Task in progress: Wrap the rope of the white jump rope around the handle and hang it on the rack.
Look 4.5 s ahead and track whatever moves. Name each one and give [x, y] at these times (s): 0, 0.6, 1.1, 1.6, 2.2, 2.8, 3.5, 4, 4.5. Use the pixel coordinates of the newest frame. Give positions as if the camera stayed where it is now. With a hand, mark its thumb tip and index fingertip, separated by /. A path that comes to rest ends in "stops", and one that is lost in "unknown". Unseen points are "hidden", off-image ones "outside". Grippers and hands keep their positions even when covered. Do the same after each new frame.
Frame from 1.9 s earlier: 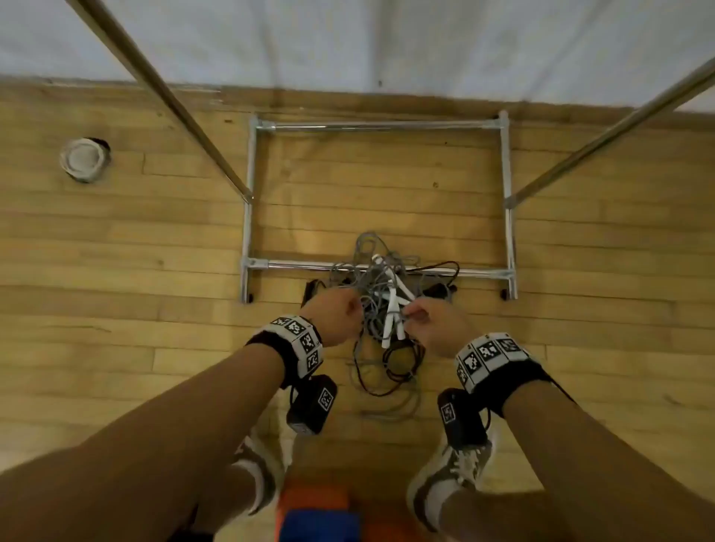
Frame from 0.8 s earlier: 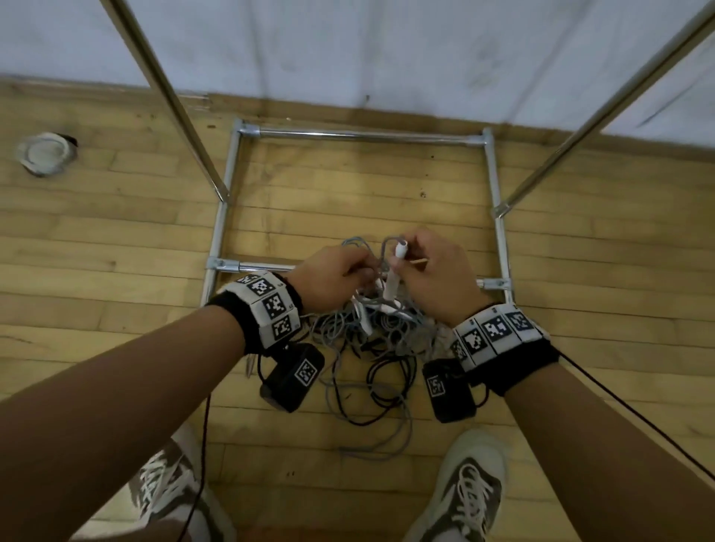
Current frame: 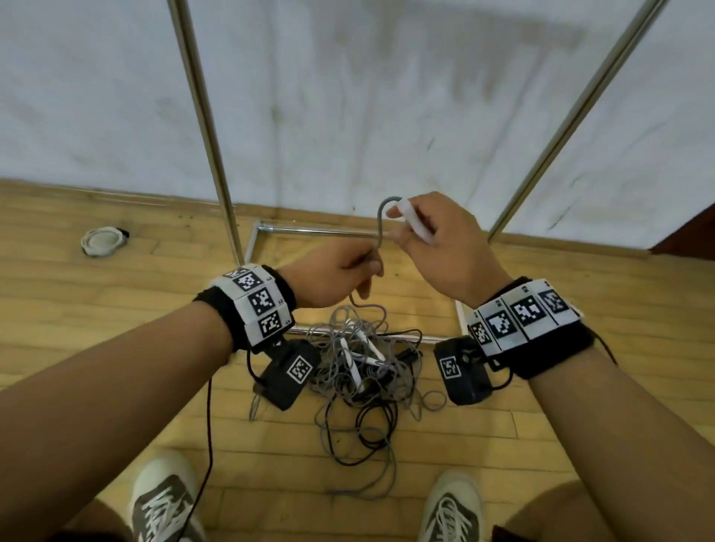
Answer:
white-handled jump rope with gray cord: [417, 224] [426, 215] [372, 191] [430, 176] [429, 210] [371, 189] [453, 180] [364, 225] [429, 169]
left hand: [374, 263]/[376, 275] [292, 229]/[290, 250] [350, 232]/[344, 251] [319, 248]/[313, 265] [316, 241]/[306, 262] [332, 235]/[323, 255] [281, 252]/[270, 277] [347, 216]/[341, 243] [299, 264]/[290, 286]
right hand: [395, 228]/[390, 217] [415, 230]/[412, 220] [353, 218]/[361, 210] [411, 189]/[414, 205] [416, 242]/[432, 226] [355, 205]/[369, 221] [436, 194]/[445, 213] [352, 235]/[344, 223] [407, 181]/[407, 197]

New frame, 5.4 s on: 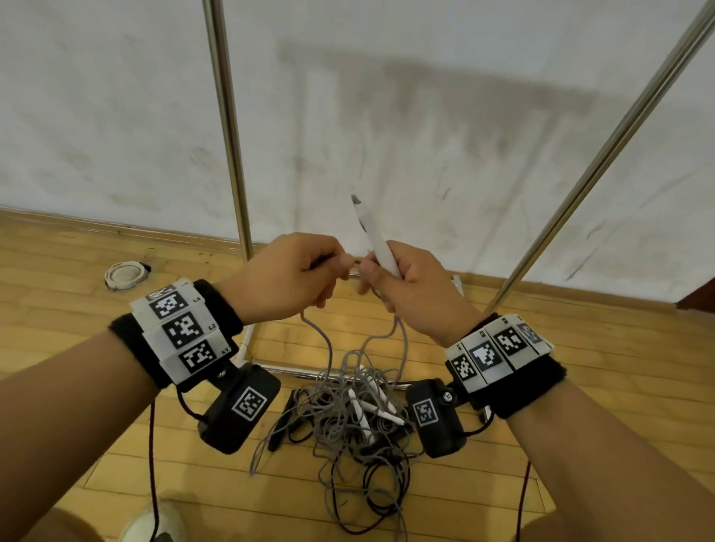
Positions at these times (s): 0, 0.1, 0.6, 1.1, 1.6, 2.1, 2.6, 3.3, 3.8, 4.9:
white-handled jump rope with gray cord: [379, 242] [387, 232] [446, 209] [365, 269] [391, 242] [437, 231] [359, 277] [432, 230] [356, 281] [369, 280]
left hand: [349, 255]/[346, 279] [339, 276]/[333, 296] [285, 323]/[277, 347] [337, 281]/[332, 301] [311, 304]/[311, 319] [287, 301]/[288, 320] [333, 285]/[331, 306] [282, 304]/[279, 325] [340, 287]/[335, 306] [338, 284]/[333, 306]
right hand: [363, 261]/[362, 274] [368, 248]/[373, 265] [423, 224]/[424, 242] [348, 286]/[344, 271] [375, 257]/[383, 269] [422, 247]/[421, 243] [347, 290]/[342, 285] [415, 243]/[416, 255] [342, 295]/[336, 297] [353, 292]/[351, 285]

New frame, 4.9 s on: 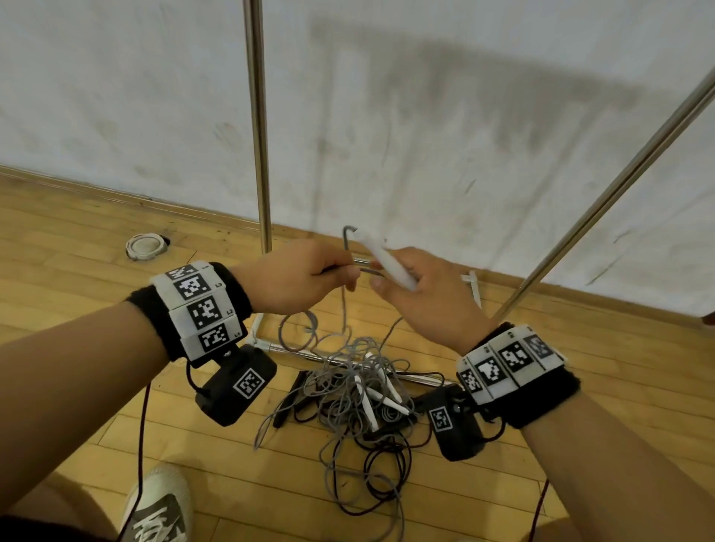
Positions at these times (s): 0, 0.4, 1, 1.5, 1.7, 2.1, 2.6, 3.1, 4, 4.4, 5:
white-handled jump rope with gray cord: [390, 263] [432, 221] [405, 248] [439, 231] [464, 217] [426, 240] [422, 225] [442, 227] [470, 200] [435, 221] [416, 233]
left hand: [357, 265]/[351, 287] [332, 281]/[319, 297] [342, 281]/[336, 295] [320, 266]/[325, 263] [308, 265]/[305, 279] [342, 259]/[345, 278] [328, 280]/[321, 299] [328, 272]/[334, 289] [314, 291]/[316, 311] [352, 266]/[354, 284] [345, 281]/[339, 304]
right hand: [372, 274]/[370, 267] [407, 229]/[408, 246] [380, 267]/[382, 257] [422, 240]/[426, 256] [446, 228]/[447, 244] [394, 264]/[398, 254] [400, 237]/[404, 254] [421, 252]/[418, 233] [440, 220]/[438, 233] [406, 251]/[418, 209] [398, 243]/[404, 253]

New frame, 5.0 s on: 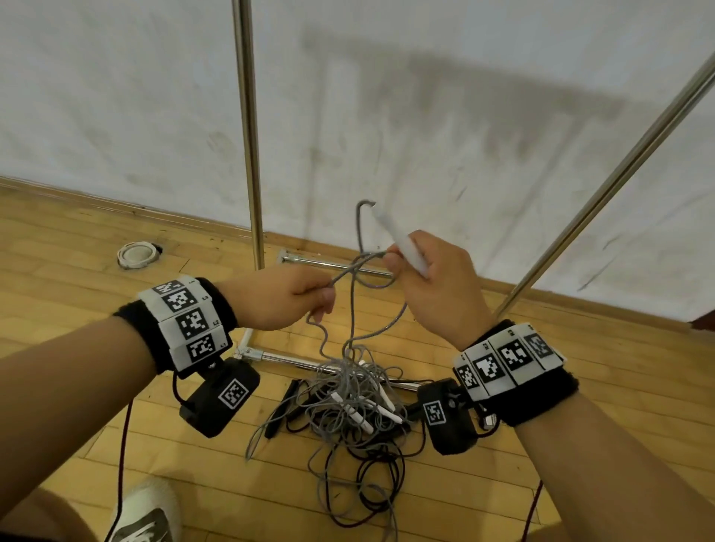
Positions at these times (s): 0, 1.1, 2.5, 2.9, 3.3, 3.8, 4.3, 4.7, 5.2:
white-handled jump rope with gray cord: [403, 242] [384, 251] [399, 246] [441, 231] [370, 275] [426, 237] [405, 253] [426, 241] [370, 315]
left hand: [333, 290]/[328, 314] [334, 281]/[327, 294] [322, 296]/[318, 317] [309, 303]/[303, 322] [344, 290]/[340, 308] [326, 310]/[323, 310] [354, 300]/[357, 301] [336, 293]/[328, 296] [338, 273]/[338, 271]
right hand: [385, 252]/[391, 262] [365, 267]/[370, 280] [381, 261]/[391, 270] [422, 247]/[424, 242] [355, 294]/[355, 291] [407, 250]/[409, 263] [384, 267]/[385, 275] [409, 251]/[411, 259] [358, 307]/[357, 293]

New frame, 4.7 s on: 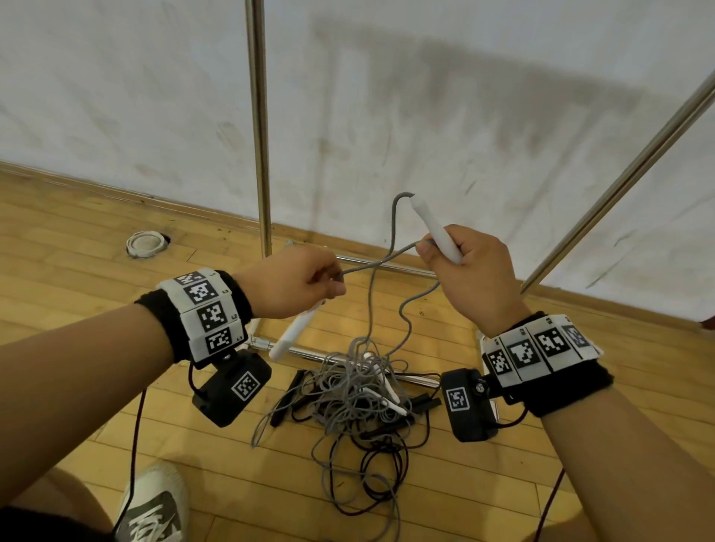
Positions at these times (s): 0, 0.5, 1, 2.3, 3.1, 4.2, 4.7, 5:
white-handled jump rope with gray cord: [438, 231] [379, 305] [350, 327] [389, 220] [348, 210] [386, 226] [380, 235] [378, 216]
left hand: [346, 283]/[337, 285] [349, 262]/[348, 260] [362, 265]/[362, 261] [362, 259]/[360, 268] [324, 238]/[319, 249] [367, 257]/[362, 276] [372, 255]/[358, 296] [367, 246]/[347, 277]
right hand: [420, 241]/[422, 249] [367, 297]/[367, 282] [342, 312]/[343, 308] [424, 240]/[415, 251] [413, 253]/[407, 265] [361, 271]/[371, 280] [356, 287]/[359, 287] [354, 276]/[365, 298]

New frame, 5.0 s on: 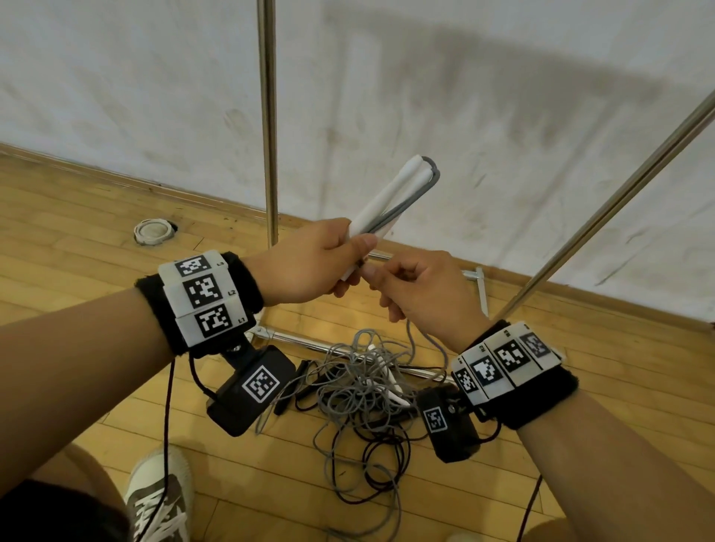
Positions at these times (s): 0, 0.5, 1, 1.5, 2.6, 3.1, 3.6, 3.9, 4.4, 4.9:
white-handled jump rope with gray cord: [388, 204] [400, 237] [391, 362] [357, 292] [409, 254] [411, 361] [379, 348] [368, 288] [400, 258] [410, 255]
left hand: [376, 235]/[354, 267] [373, 262]/[372, 282] [362, 365]/[331, 368] [350, 301]/[338, 318] [375, 278]/[363, 296] [369, 364]/[345, 375] [345, 346]/[324, 351] [341, 297]/[332, 303] [372, 276]/[357, 288] [375, 279]/[363, 295]
right hand: [362, 265]/[373, 288] [385, 294]/[379, 305] [369, 320]/[391, 333] [358, 282]/[365, 318] [383, 321]/[367, 318] [383, 338]/[384, 349] [368, 312]/[377, 341] [372, 302]/[358, 305] [376, 290]/[371, 315] [383, 300]/[377, 317]

